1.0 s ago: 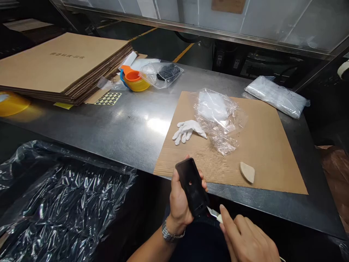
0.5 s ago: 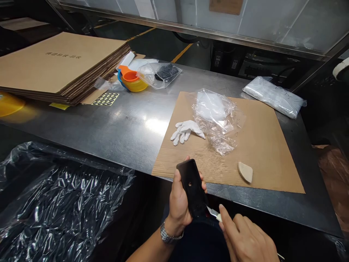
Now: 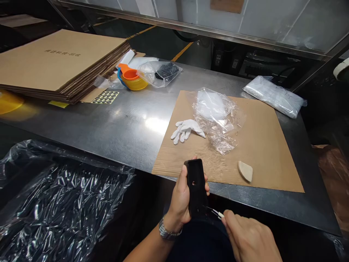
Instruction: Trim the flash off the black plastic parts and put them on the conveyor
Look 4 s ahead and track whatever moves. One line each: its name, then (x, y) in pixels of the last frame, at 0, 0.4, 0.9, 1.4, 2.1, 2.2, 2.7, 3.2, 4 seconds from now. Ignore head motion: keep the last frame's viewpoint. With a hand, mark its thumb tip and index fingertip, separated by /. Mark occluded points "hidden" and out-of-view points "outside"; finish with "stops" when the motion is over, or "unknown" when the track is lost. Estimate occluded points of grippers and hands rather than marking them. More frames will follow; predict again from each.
black plastic shell part: (196, 188) (197, 188) (199, 186) (203, 188) (211, 196) (212, 198) (211, 198) (217, 209) (214, 211)
cream-handled trimming knife: (224, 218) (224, 217) (218, 248) (261, 174) (263, 180) stops
left hand: (187, 166)/(197, 159) (187, 165)/(196, 158) (187, 164)/(196, 155) (196, 165)/(214, 181) (207, 170)/(220, 182) (207, 170)/(221, 183) (210, 172)/(221, 177) (214, 179)/(227, 197) (214, 181)/(221, 196)
right hand: (229, 219)/(228, 228) (229, 221)/(226, 223) (217, 228)/(214, 254) (258, 175)/(258, 171) (221, 185)/(228, 199) (225, 176)/(230, 189) (221, 221)/(218, 217) (230, 184)/(230, 192) (201, 229)/(205, 217)

